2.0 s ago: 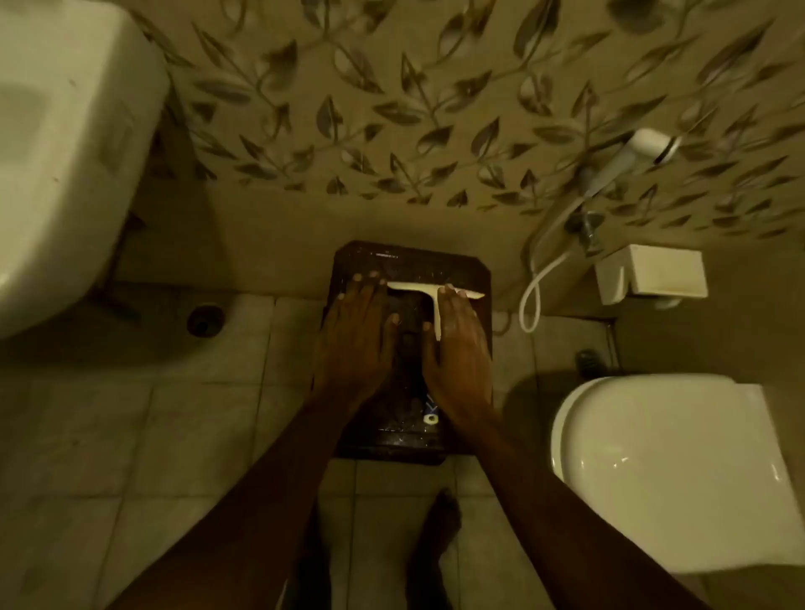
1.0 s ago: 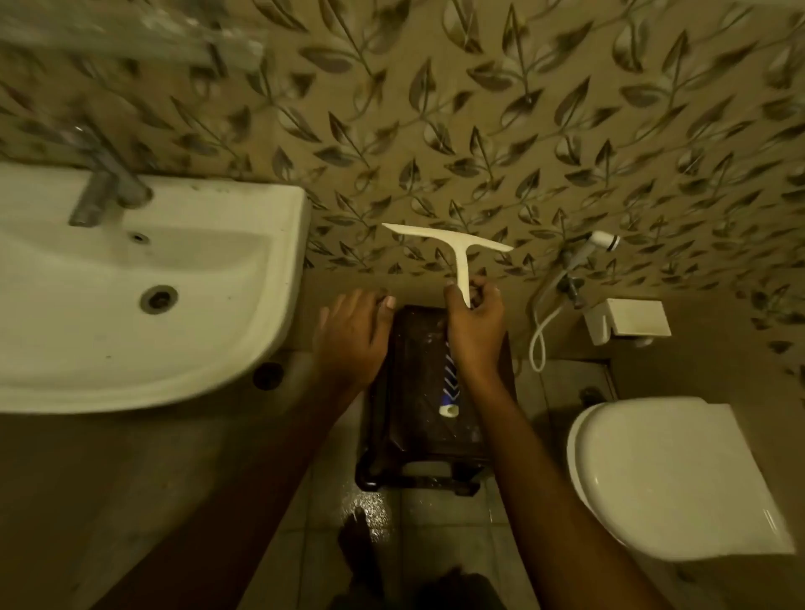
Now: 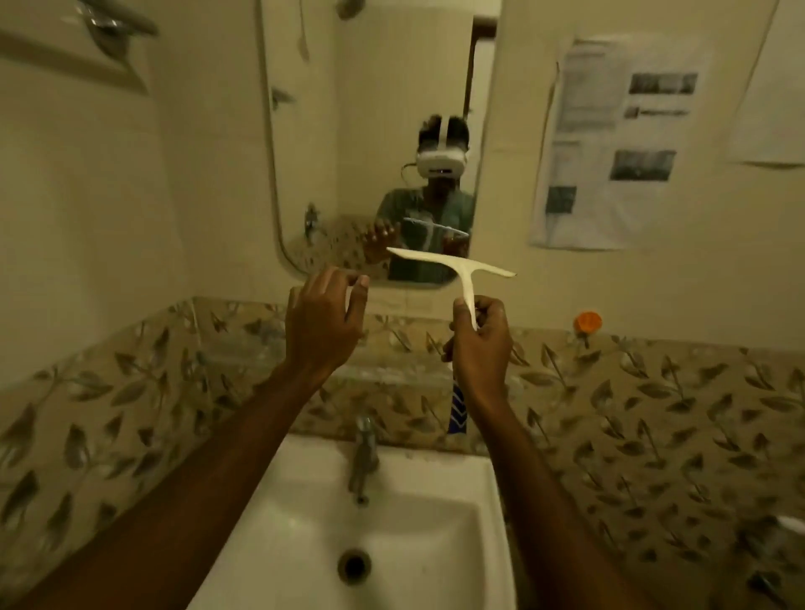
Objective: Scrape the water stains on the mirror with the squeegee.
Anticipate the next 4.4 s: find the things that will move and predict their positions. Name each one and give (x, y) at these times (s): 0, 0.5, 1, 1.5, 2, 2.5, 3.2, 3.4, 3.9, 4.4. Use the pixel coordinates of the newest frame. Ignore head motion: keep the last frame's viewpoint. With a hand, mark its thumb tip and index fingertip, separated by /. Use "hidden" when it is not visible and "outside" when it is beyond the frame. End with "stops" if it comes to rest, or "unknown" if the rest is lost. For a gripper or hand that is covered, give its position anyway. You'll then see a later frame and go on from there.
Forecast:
white squeegee with blue patterned handle: (469, 314) (437, 116) (462, 14) (461, 82) (465, 79) (476, 22) (472, 56) (463, 119) (464, 85) (463, 43)
left hand: (358, 279)/(356, 288) (297, 105)/(287, 106) (257, 48)/(266, 73) (258, 43)/(269, 81) (257, 52)/(269, 95) (257, 56)/(270, 96) (257, 58)/(274, 97) (258, 59)/(273, 98) (257, 68)/(274, 106) (257, 69)/(273, 107)
right hand: (462, 299)/(463, 304) (434, 93)/(460, 63) outside (452, 65)/(467, 27) (456, 58)/(469, 18) outside (459, 11)/outside (453, 76)/(464, 67) (455, 37)/(470, 17) outside

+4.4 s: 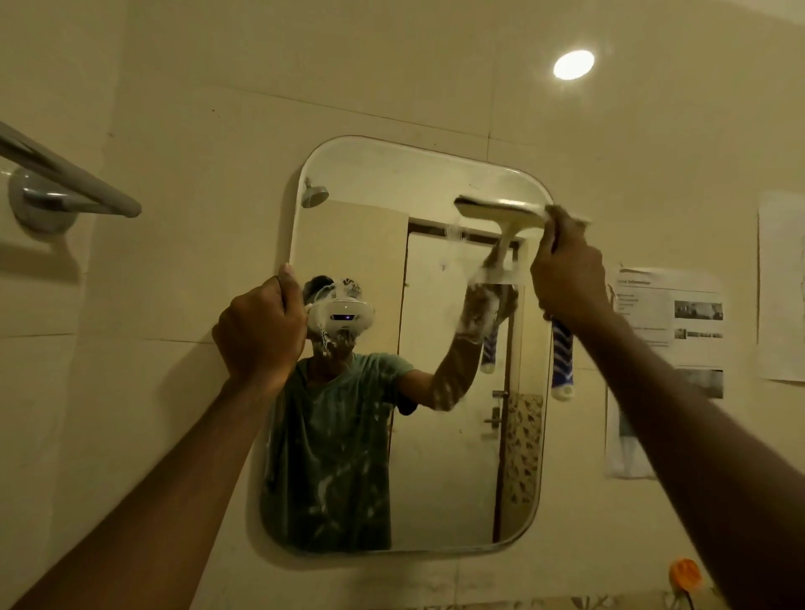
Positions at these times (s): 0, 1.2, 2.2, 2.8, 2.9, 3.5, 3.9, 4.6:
white squeegee with blue patterned handle: (558, 269) (575, 336) (564, 506) (556, 521) (553, 550) (556, 587) (567, 494) (558, 561)
left hand: (282, 267)/(288, 309) (278, 308)/(281, 353) (274, 352)/(273, 398) (272, 374)/(269, 416) (271, 373)/(269, 415) (271, 374)/(270, 411) stops
right hand: (544, 224)/(540, 207) (557, 287)/(557, 269) (543, 469)/(547, 429) (540, 486)/(543, 446) (537, 519)/(541, 473) (541, 545)/(543, 501) (550, 452)/(553, 417) (543, 519)/(548, 479)

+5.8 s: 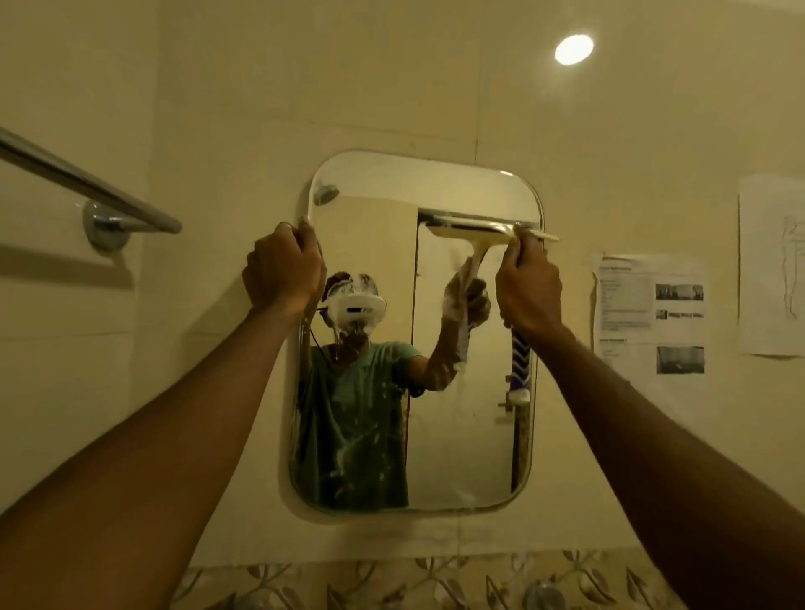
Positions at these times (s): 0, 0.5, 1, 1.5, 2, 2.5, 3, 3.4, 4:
white squeegee with blue patterned handle: (519, 283) (502, 224) (486, 261) (505, 247) (512, 261) (503, 354) (499, 379) (508, 363) (504, 418)
left hand: (303, 218)/(296, 242) (301, 231)/(305, 274) (300, 235)/(305, 276) (298, 235)/(303, 274) (299, 250)/(302, 293) (299, 271)/(303, 311) (295, 304)/(297, 336) (294, 314)/(293, 343) (294, 322)/(294, 349)
right hand: (515, 237)/(513, 226) (497, 182)/(507, 162) (477, 236)/(495, 205) (493, 207)/(496, 184) (494, 213)/(495, 200) (486, 319)/(493, 293) (481, 352)/(495, 319) (493, 324)/(500, 303) (489, 379)/(494, 353)

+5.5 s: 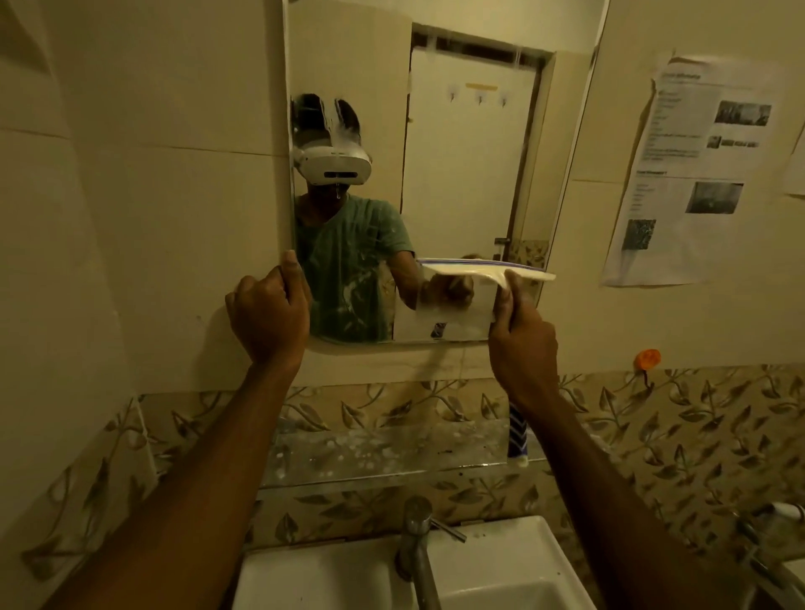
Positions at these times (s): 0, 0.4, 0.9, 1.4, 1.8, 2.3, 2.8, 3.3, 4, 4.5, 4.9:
white squeegee with blue patterned handle: (513, 327) (493, 397) (494, 327) (491, 72) (485, 20) (486, 46) (449, 179) (455, 193) (455, 275) (466, 270) (454, 356)
left hand: (288, 255)/(289, 284) (289, 254)/(291, 284) (258, 173)/(273, 226) outside/(277, 28) outside/(278, 48) outside/(276, 56) outside/(270, 64) (281, 60)/(274, 115) (285, 136)/(280, 182) (287, 173)/(282, 214) (287, 201)/(279, 243)
right hand: (506, 295)/(514, 267) (486, 372)/(494, 341) (490, 296)/(501, 264) outside outside outside (424, 144)/(452, 101) (439, 161)/(466, 113) (441, 250)/(460, 207) (457, 228)/(468, 196) (442, 325)/(453, 291)

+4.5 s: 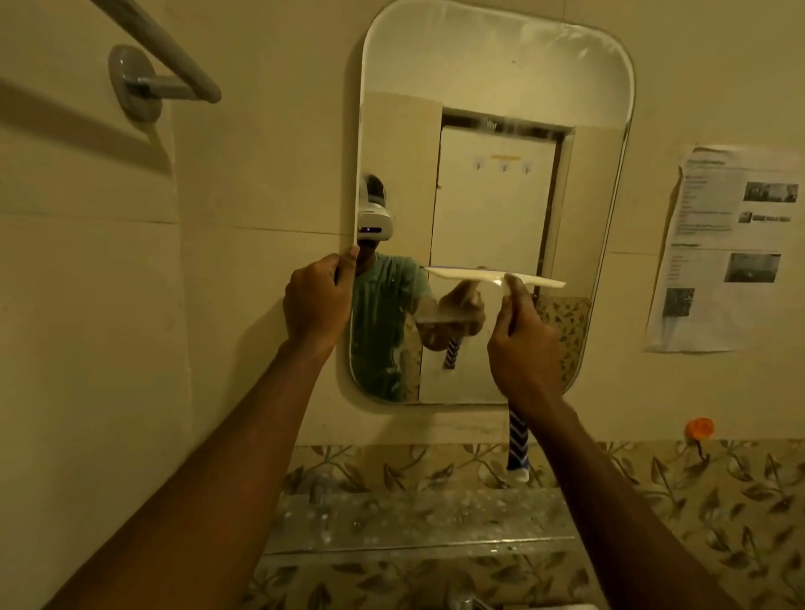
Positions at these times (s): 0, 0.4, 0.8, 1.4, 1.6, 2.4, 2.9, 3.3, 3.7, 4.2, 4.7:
white squeegee with blue patterned handle: (513, 337) (502, 421) (501, 426) (505, 429) (503, 456) (508, 461) (500, 231) (476, 128) (447, 253) (455, 250) (451, 281)
left hand: (352, 250)/(345, 284) (350, 273)/(340, 310) (350, 293)/(340, 330) (351, 295)/(342, 330) (352, 295)/(344, 329) (337, 271)/(339, 305) (335, 107)/(356, 161) (334, 112)/(355, 164) (315, 107)/(357, 167) (321, 104)/(357, 166) (348, 155)/(357, 181)
right hand: (505, 300)/(513, 270) (490, 389)/(499, 356) (491, 396)/(501, 361) (495, 399)/(505, 366) (493, 429)/(504, 392) (501, 429)/(509, 396) (494, 185)/(503, 155) (466, 63)/(481, 30) (424, 236)/(449, 185) (433, 220)/(455, 177) (434, 248)/(453, 208)

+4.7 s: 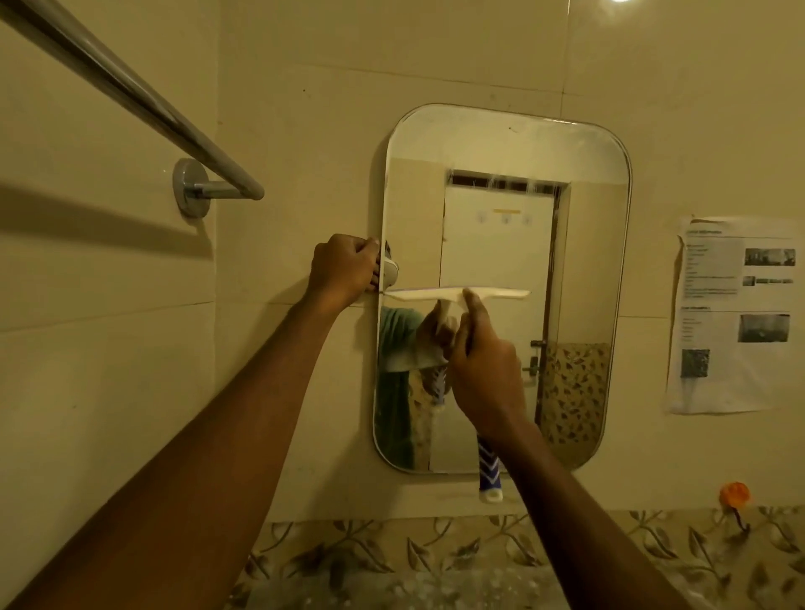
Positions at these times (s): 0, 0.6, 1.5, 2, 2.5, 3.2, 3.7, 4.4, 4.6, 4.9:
white squeegee with blue patterned handle: (474, 353) (470, 446) (453, 459) (533, 486) (578, 485) (565, 479) (563, 482) (560, 474) (463, 449) (558, 450)
left hand: (374, 237)/(381, 258) (372, 305)/(376, 332) (368, 344)/(374, 372) (364, 375)/(376, 393) (366, 374)/(374, 386) (357, 377)/(371, 395) (360, 377)/(370, 388) (355, 377)/(372, 393) stops
right hand: (457, 323)/(473, 284) (447, 419)/(457, 377) (434, 472)/(403, 424) (506, 502)/(475, 457) (557, 500)/(524, 461) (542, 494)/(514, 456) (534, 494)/(505, 457) (532, 488)/(504, 452) (432, 459)/(404, 424) (533, 467)/(502, 434)

